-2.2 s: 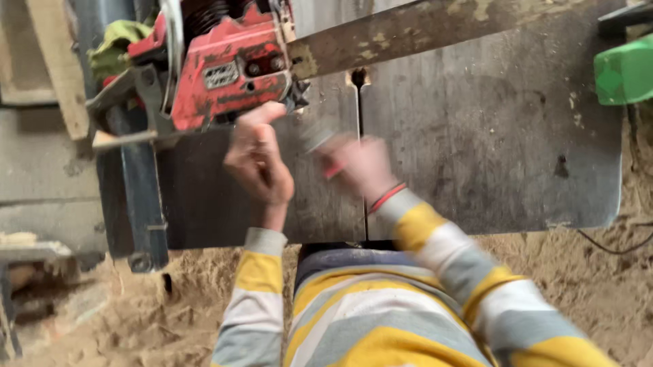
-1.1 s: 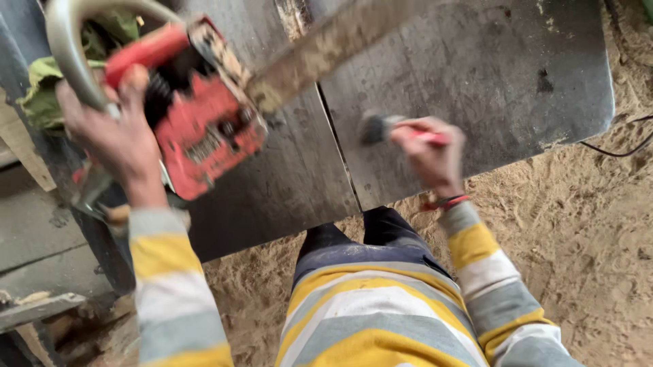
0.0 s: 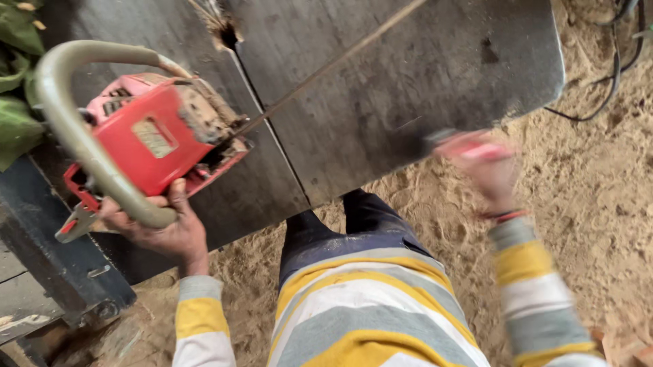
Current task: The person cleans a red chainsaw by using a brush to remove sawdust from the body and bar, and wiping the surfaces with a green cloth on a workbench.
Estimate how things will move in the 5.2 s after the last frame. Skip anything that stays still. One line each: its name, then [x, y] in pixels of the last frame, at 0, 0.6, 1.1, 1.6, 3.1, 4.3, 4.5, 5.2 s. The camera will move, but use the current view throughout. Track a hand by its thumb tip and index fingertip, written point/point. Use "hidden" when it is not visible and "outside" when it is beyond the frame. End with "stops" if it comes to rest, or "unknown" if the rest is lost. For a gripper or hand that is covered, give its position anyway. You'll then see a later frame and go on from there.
red chainsaw: [163, 138] [166, 131] [166, 131] [166, 140] [75, 234] stops
red-handled paintbrush: [457, 145] [549, 59] [580, 93] [525, 73] outside hidden hidden [10, 158]
green cloth: [16, 87] [16, 87] [16, 87] [16, 87] [16, 87] outside [25, 177] outside
left hand: [185, 176]/[167, 202] [407, 119]/[399, 84] [406, 104]/[399, 72] [145, 134]/[68, 110] [10, 182]/[24, 169] [44, 177]/[53, 171] [61, 174]/[45, 160] [6, 167]/[17, 160]
right hand: [447, 144]/[442, 144] [558, 42]/[558, 43] [563, 71]/[569, 66] [539, 73]/[539, 71] outside [42, 137]/outside [24, 177]/outside outside

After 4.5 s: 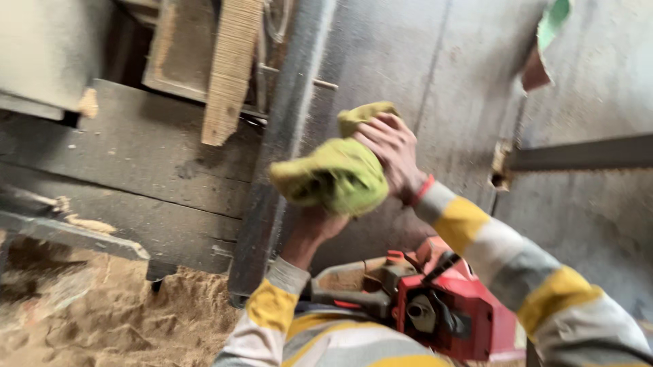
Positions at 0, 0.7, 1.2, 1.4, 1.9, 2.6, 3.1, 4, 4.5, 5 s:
red-handled paintbrush: hidden [360, 155] [359, 146] [359, 142] [358, 134] hidden hidden hidden [337, 87] [249, 56]
green cloth: [337, 168] [374, 74] [379, 106] [380, 92] [469, 111] [383, 98] [374, 99] [374, 96] [397, 61] [396, 152]
left hand: [357, 186]/[357, 166] [353, 160]/[353, 157] [367, 125]/[344, 82] [379, 141]/[352, 84] [350, 136]/[346, 113] [361, 147]/[361, 112] [357, 120]/[343, 79] [370, 123]/[370, 144] [367, 118]/[375, 113] [255, 80]/[250, 58]
right hand: [347, 173]/[347, 134] [373, 79]/[393, 83] [369, 116]/[389, 100] [381, 101]/[405, 91] [476, 103]/[452, 102] [382, 87]/[380, 94] [370, 103]/[369, 106] [372, 86]/[373, 84] [402, 70]/[412, 54] [386, 134]/[385, 96]

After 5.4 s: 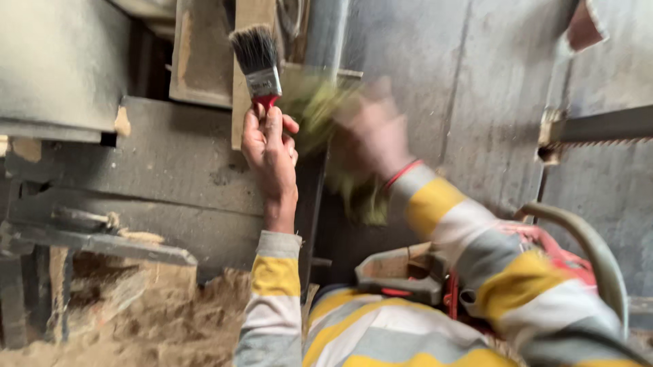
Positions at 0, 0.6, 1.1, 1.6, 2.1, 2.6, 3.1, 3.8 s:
red-handled paintbrush: [264, 88] [302, 106] [301, 110] [333, 123] [343, 147] [325, 145] stops
green cloth: [332, 133] [373, 175] [370, 162] outside [514, 14] [417, 107] [500, 55] outside
left hand: [272, 108]/[280, 106] [311, 108]/[315, 106] [316, 111]/[317, 104] [344, 126]/[342, 123] [354, 155]/[345, 147] [424, 125]/[418, 99] [470, 82]/[474, 78] outside
right hand: [354, 124]/[341, 105] [367, 199]/[342, 196] [384, 205]/[360, 185] [466, 16]/[460, 2] [486, 53]/[493, 43] [457, 115]/[459, 77] [527, 169]/[523, 155] [526, 136]/[550, 99]

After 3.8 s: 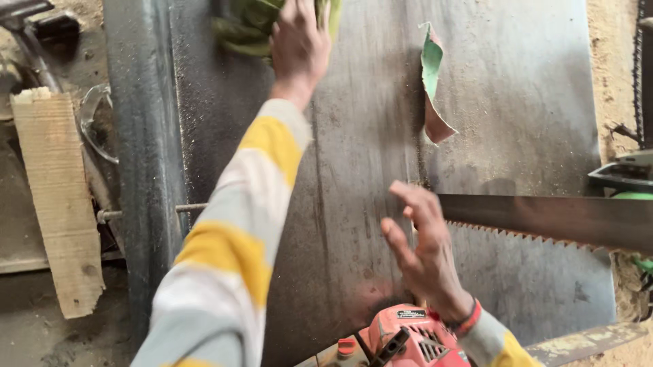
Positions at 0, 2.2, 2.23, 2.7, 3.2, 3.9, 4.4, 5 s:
green cloth: [260, 22] hidden hidden outside outside [150, 146] [381, 343] [455, 272]
left hand: outside [254, 49]/outside [248, 49]/outside [225, 49]/outside [225, 30]/outside [149, 172]/[194, 141] [304, 274]/[311, 255] [534, 314]/[505, 291]

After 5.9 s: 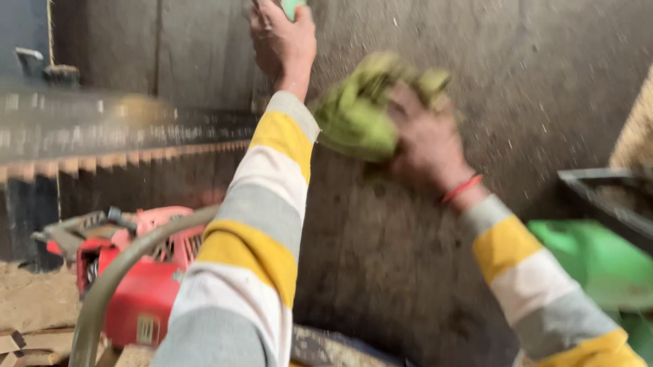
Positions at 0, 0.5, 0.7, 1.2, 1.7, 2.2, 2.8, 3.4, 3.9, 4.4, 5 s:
red chainsaw: [148, 275] [148, 275] [148, 275] [148, 275] [148, 275] [148, 275] [152, 306] [92, 302] [71, 348] stops
green cloth: [372, 107] [343, 74] outside outside hidden hidden [429, 326] [486, 281] outside [386, 290] [340, 359]
green and red sandpaper strip: [293, 8] outside outside [257, 67] [289, 45] [345, 170] stops
left hand: outside [267, 39]/[268, 40] [277, 66]/[277, 66] [291, 94]/[290, 91] [310, 90]/[311, 90] [343, 95]/[326, 87] outside [322, 308]/[323, 293] outside outside outside
right hand: [396, 160]/[389, 114] [297, 138]/[287, 98] [341, 12]/outside [264, 25]/outside unknown

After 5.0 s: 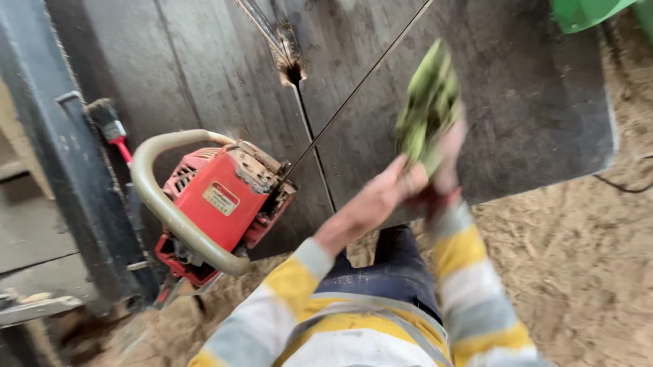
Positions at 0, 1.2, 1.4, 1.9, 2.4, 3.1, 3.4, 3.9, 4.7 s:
red chainsaw: [222, 202] [216, 192] [216, 194] [206, 210] [258, 153] [280, 148] stops
red-handled paintbrush: [115, 135] [115, 135] [115, 135] [115, 135] [115, 135] [115, 135] [115, 135] [115, 135] [116, 122]
green cloth: [431, 107] [304, 162] [274, 130] [372, 92] [373, 114] [520, 46] [416, 70] [366, 47] [366, 47]
left hand: [406, 161]/[426, 160] [181, 166]/[95, 140] [167, 171]/[113, 143] [172, 218]/[105, 183] [287, 202]/[241, 189] [389, 212]/[373, 192] [401, 66]/[413, 46] [98, 172]/[104, 165] [118, 144]/[127, 148]
right hand: [441, 109]/[439, 91] [322, 171]/[313, 152] [285, 166]/[278, 154] [393, 118]/[384, 91] [389, 154]/[386, 124] [534, 48]/[533, 31] [450, 89]/[443, 74] [362, 46]/[358, 43] [190, 147]/[172, 131]

